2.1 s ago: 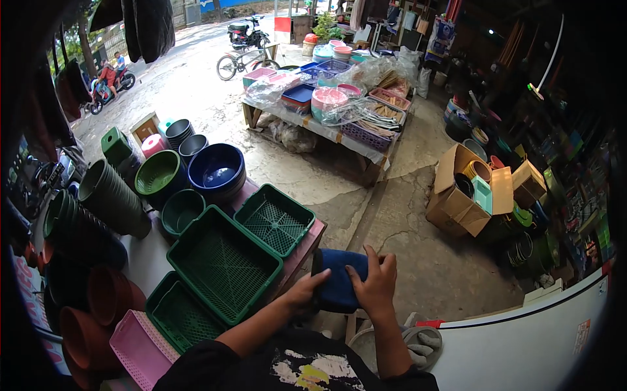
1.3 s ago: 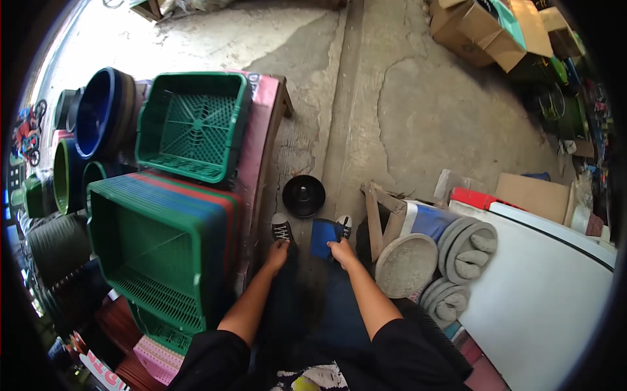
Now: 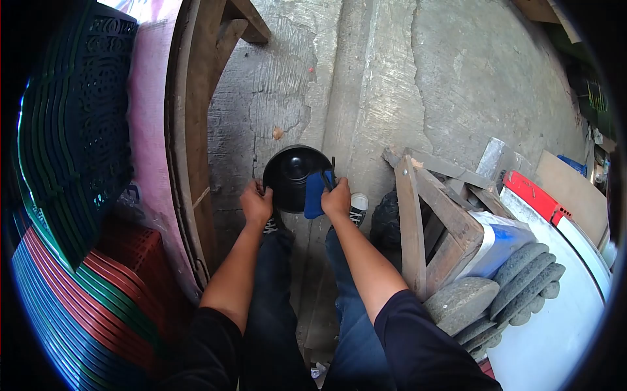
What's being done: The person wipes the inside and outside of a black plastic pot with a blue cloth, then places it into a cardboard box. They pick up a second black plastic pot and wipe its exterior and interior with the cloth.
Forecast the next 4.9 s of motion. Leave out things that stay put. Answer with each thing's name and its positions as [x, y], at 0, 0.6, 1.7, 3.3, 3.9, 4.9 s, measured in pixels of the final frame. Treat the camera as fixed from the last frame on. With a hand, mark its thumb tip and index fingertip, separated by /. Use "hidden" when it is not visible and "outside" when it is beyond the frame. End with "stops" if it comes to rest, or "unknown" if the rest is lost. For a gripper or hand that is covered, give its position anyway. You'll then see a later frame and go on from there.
blue cloth: [316, 194] [339, 254] hidden hidden hidden hidden
black ribbed plastic pot: [297, 178] [299, 246] hidden hidden hidden hidden
left hand: [267, 189]/[261, 186] [265, 240]/[251, 216] unknown
right hand: [327, 188]/[338, 183] [354, 240]/[371, 226] unknown

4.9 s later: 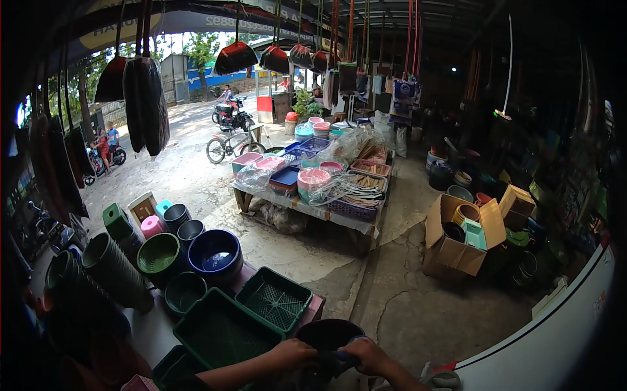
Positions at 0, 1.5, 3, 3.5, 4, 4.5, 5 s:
blue cloth: [339, 360] [356, 331] [357, 354] outside hidden hidden outside
black ribbed plastic pot: [329, 344] [335, 314] [333, 355] outside outside outside outside
left hand: [318, 367]/[314, 355] [290, 303]/[326, 299] [329, 369]/[332, 361] outside outside outside outside
right hand: [351, 364]/[339, 352] [342, 340]/[361, 320] [338, 374]/[359, 348] outside unknown

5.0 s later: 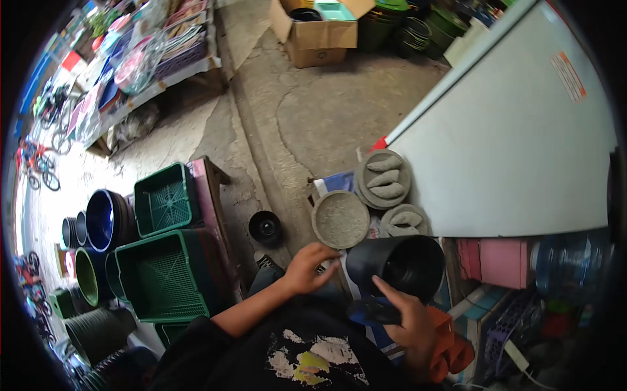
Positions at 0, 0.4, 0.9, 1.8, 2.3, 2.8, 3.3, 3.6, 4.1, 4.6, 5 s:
blue cloth: [374, 313] [279, 247] [278, 228] [270, 208] [248, 203] [189, 261] [197, 239] [204, 225] [197, 203] [191, 179] [211, 163]
black ribbed plastic pot: [265, 228] [265, 228] [264, 226] [249, 205] [209, 205] [199, 225] [218, 198] [206, 188] [210, 168] [214, 165] [180, 172]
left hand: [335, 265]/[338, 257] [247, 247]/[244, 244] [258, 239]/[249, 235] [229, 211]/[232, 209] [174, 234]/[183, 208] [177, 265]/[167, 228] [200, 249]/[169, 212] [169, 242]/[154, 189] [160, 214]/[158, 159] [177, 225]/[156, 162] [161, 216]/[160, 184]
right hand: [384, 318]/[379, 276] [274, 238]/[279, 233] [275, 222]/[279, 217] [265, 197]/[272, 188] [250, 193]/[252, 183] [181, 258]/[180, 245] [223, 227]/[217, 209] [213, 225]/[206, 214] [244, 163]/[230, 151] [180, 167]/[172, 179] [215, 196]/[209, 168]

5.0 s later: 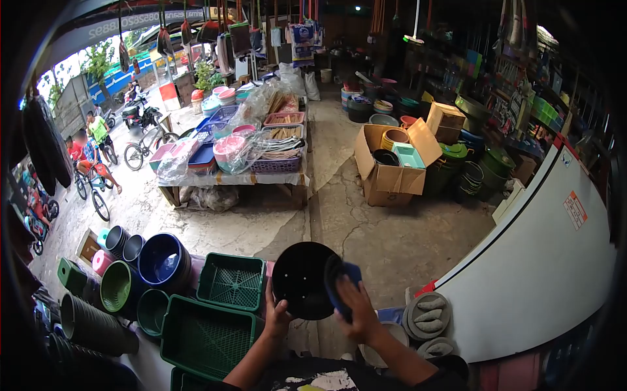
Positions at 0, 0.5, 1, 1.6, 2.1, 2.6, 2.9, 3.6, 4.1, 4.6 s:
blue cloth: [344, 285] [319, 325] [301, 315] [294, 267] [256, 307] [265, 288] [289, 271] [260, 303] [255, 290] [266, 251]
black ribbed plastic pot: [307, 281] [305, 308] [296, 299] [284, 314] [233, 294] [270, 323] [259, 309] [247, 324] [176, 330] [173, 332]
left hand: [285, 305]/[276, 279] [299, 334]/[297, 318] [281, 311]/[289, 317] [236, 321]/[256, 324] [203, 316]/[223, 291] [264, 332]/[264, 320] [237, 326]/[242, 315] [259, 339]/[253, 328] [172, 346]/[171, 333] [167, 343]/[164, 332]
right hand: [341, 307]/[341, 288] [341, 322]/[324, 316] [317, 344]/[297, 318] [306, 277]/[296, 281] [262, 340]/[253, 307] [270, 299]/[258, 287] [298, 276]/[279, 281] [268, 326]/[249, 300] [266, 283]/[249, 279] [308, 185]/[256, 210]

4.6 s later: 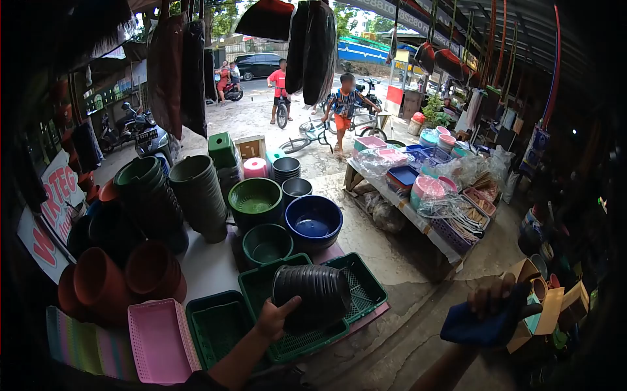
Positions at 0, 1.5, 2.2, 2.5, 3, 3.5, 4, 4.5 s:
blue cloth: [482, 323] [382, 339] outside outside hidden hidden outside outside
black ribbed plastic pot: [312, 296] [327, 303] [434, 371] outside hidden hidden hidden hidden
left hand: [298, 299]/[301, 287] [310, 310]/[311, 296] outside/[398, 390] outside outside outside outside [413, 343]/[411, 342]
right hand: [537, 305]/[506, 295] [399, 334]/[393, 328] outside/[431, 387] outside unknown

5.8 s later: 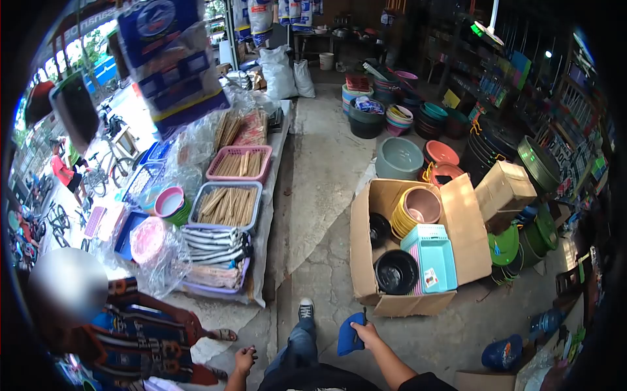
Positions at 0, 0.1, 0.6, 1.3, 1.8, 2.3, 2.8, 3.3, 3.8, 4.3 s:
blue cloth: [351, 333] [346, 317] [377, 240] [364, 239] [357, 242] [372, 237] [380, 226] [383, 283] [390, 253] [383, 256]
glossy black plastic pot with drain holes: [378, 230] [378, 230] [378, 230] [371, 227] [353, 234] [378, 236] [397, 230] [396, 273] [400, 272] [395, 276]
left hand: [253, 347]/[254, 346] [258, 325]/[259, 324] [316, 213]/[318, 215] [376, 211]/[377, 210] [356, 223]/[355, 225] [378, 216]/[378, 218] [400, 200]/[407, 206] [397, 246]/[406, 246] [392, 249]/[389, 250] [370, 275]/[366, 278]
right hand: [352, 323]/[352, 324] [347, 306]/[348, 308] [383, 238]/[382, 240] [375, 232]/[376, 240] [368, 244]/[368, 250] [385, 236]/[385, 248] [399, 230]/[396, 243] [399, 283]/[398, 292] [386, 249]/[395, 260] [381, 248]/[384, 260]

